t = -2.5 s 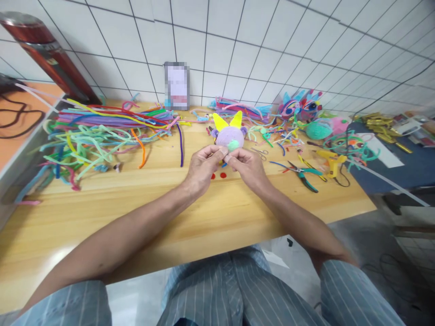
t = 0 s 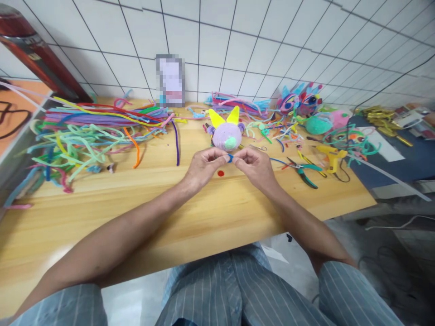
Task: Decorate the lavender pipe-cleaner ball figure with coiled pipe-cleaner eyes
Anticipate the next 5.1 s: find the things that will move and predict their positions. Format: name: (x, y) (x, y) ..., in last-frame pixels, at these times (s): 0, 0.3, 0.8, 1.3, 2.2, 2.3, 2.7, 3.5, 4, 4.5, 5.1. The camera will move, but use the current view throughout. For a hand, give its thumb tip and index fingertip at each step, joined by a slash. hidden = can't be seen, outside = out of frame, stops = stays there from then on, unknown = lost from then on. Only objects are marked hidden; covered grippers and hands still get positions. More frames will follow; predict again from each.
right hand: (233, 158)/(235, 163) (228, 159)/(231, 163) (234, 160)/(234, 163) (225, 161)/(231, 163) (229, 159)/(231, 164) (228, 159)/(232, 163) (230, 159)/(235, 163) (229, 161)/(233, 164) (228, 162)/(231, 165) (230, 164)/(232, 165) (224, 163)/(230, 155)

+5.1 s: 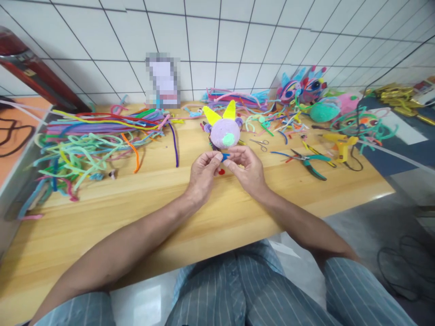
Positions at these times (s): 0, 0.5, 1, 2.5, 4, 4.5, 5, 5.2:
left hand: (225, 153)/(221, 158) (231, 157)/(225, 159) (231, 159)/(226, 162) (230, 156)/(224, 162) (230, 160)/(229, 155) (232, 162)/(230, 156) (234, 163)/(230, 159) (234, 164)/(230, 159)
right hand: (222, 161)/(228, 152) (230, 159)/(231, 151) stops

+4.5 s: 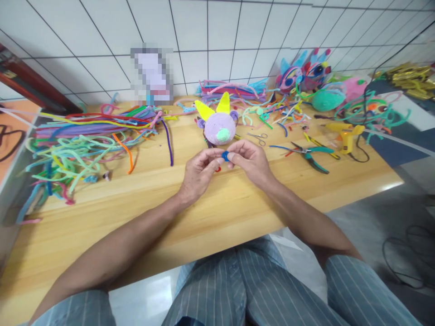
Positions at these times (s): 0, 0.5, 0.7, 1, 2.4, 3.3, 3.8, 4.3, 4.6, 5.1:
left hand: (225, 159)/(224, 153) (227, 161)/(224, 156) (227, 161)/(224, 156) (227, 162)/(225, 156) (226, 161)/(222, 152) (221, 155)/(218, 158) (225, 156)/(220, 162) (225, 158)/(219, 167) (225, 159)/(220, 164) (221, 163)/(221, 157)
right hand: (224, 154)/(229, 153) (224, 156)/(228, 154) (224, 157)/(228, 155) (224, 157)/(228, 154) (224, 158)/(226, 154) (218, 160)/(223, 157) (222, 158)/(226, 159) stops

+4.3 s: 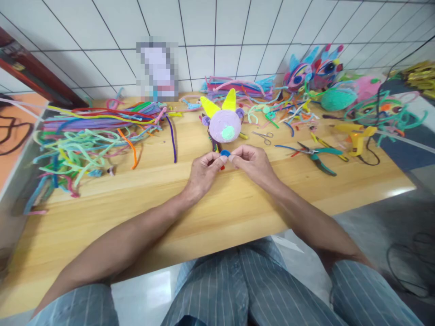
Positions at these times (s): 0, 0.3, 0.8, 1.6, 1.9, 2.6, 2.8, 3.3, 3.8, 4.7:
left hand: (230, 156)/(223, 165) (230, 158)/(224, 163) (225, 161)/(226, 155) (230, 153)/(226, 158) (232, 154)/(226, 159) (230, 154)/(226, 156) (232, 155)/(225, 154) (227, 153)/(221, 156) (228, 154)/(225, 158) (234, 156)/(228, 160)
right hand: (228, 157)/(232, 161) (230, 156)/(233, 159) (228, 158)/(232, 159) (231, 156)/(227, 154) (229, 154)/(227, 153) (228, 155)/(230, 153) stops

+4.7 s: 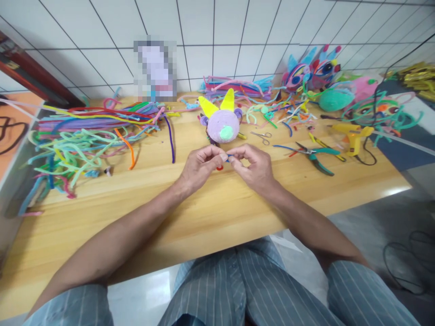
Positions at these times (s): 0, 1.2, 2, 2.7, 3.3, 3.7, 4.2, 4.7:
blue pipe-cleaner coil: (227, 158) (230, 156) (204, 182) (191, 160) stops
left hand: (232, 156)/(226, 160) (234, 159)/(227, 158) (207, 188)/(201, 185) (189, 164)/(187, 156) (189, 165)/(193, 154) (193, 166)/(191, 159) (190, 161)/(189, 158) (186, 153)/(176, 163)
right hand: (232, 157)/(227, 156) (232, 155)/(228, 153) (206, 182)/(201, 174) (244, 164)/(241, 159) (242, 165)/(238, 165) (241, 166)/(236, 166) (237, 171)/(234, 172) (292, 136)/(295, 159)

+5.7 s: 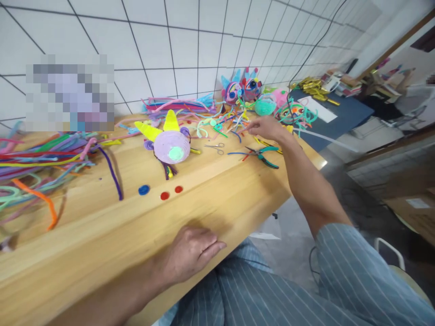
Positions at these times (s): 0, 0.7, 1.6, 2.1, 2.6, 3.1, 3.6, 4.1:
right hand: (250, 132)/(247, 132) (266, 113)/(262, 116) (268, 127)/(264, 122) (254, 130)/(251, 120) (250, 108)/(252, 113) (252, 120)/(243, 121) (262, 123)/(254, 119) (262, 124)/(258, 121)

